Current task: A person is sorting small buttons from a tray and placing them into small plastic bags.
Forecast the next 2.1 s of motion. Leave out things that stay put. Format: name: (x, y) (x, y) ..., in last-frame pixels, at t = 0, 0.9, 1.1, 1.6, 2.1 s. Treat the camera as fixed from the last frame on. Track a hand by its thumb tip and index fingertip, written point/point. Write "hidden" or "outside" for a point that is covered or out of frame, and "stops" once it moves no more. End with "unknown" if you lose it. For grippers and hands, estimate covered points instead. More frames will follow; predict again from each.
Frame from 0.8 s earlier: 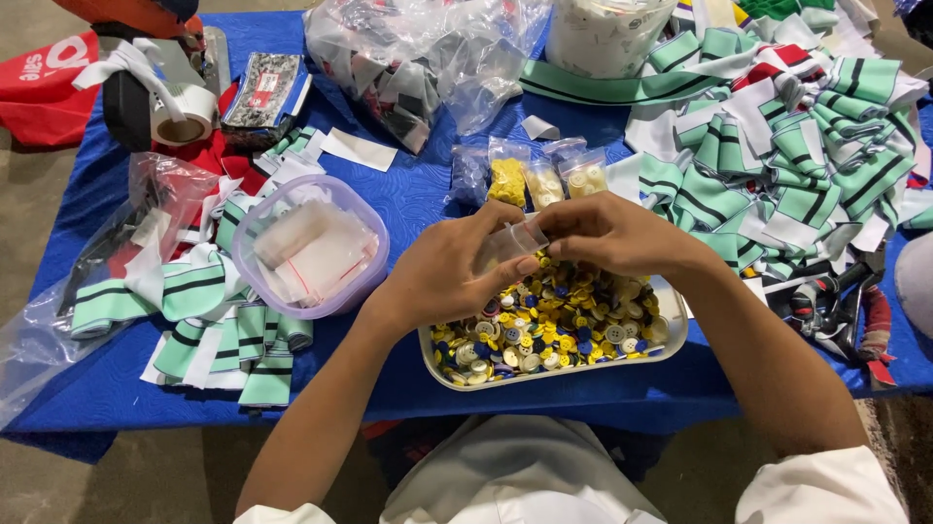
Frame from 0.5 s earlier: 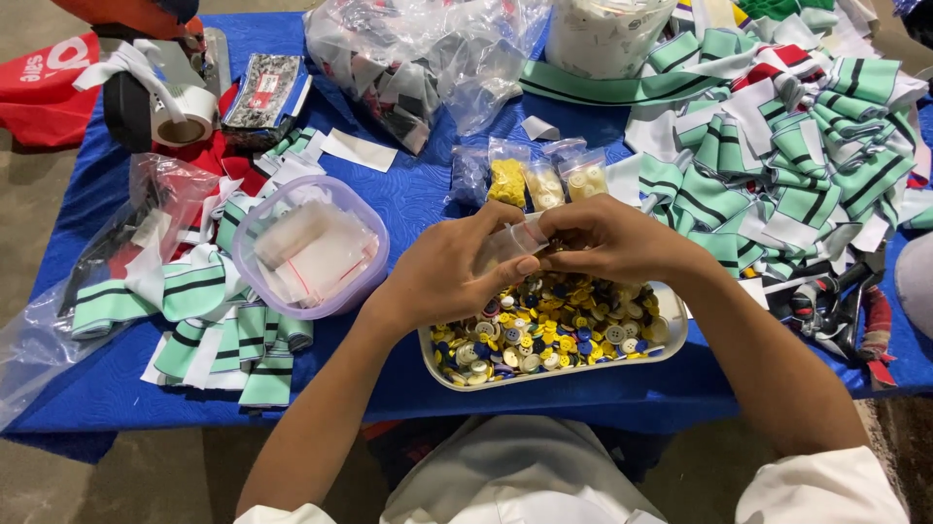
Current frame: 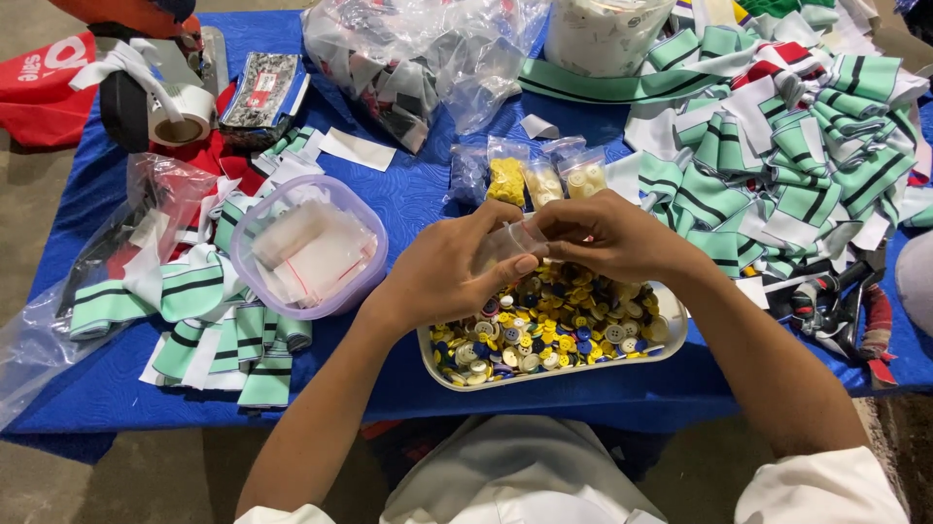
small clear plastic zip bag: (509, 245) (508, 247) (508, 246) (525, 235) (535, 224)
left hand: (532, 266)/(523, 229) (535, 270)/(522, 234) (536, 270)/(522, 231) (518, 274)/(532, 209) (515, 257)/(530, 223)
right hand: (542, 251)/(521, 246) (552, 228)/(536, 217) (551, 238)/(531, 237) (561, 223)/(551, 223) (575, 222)/(567, 217)

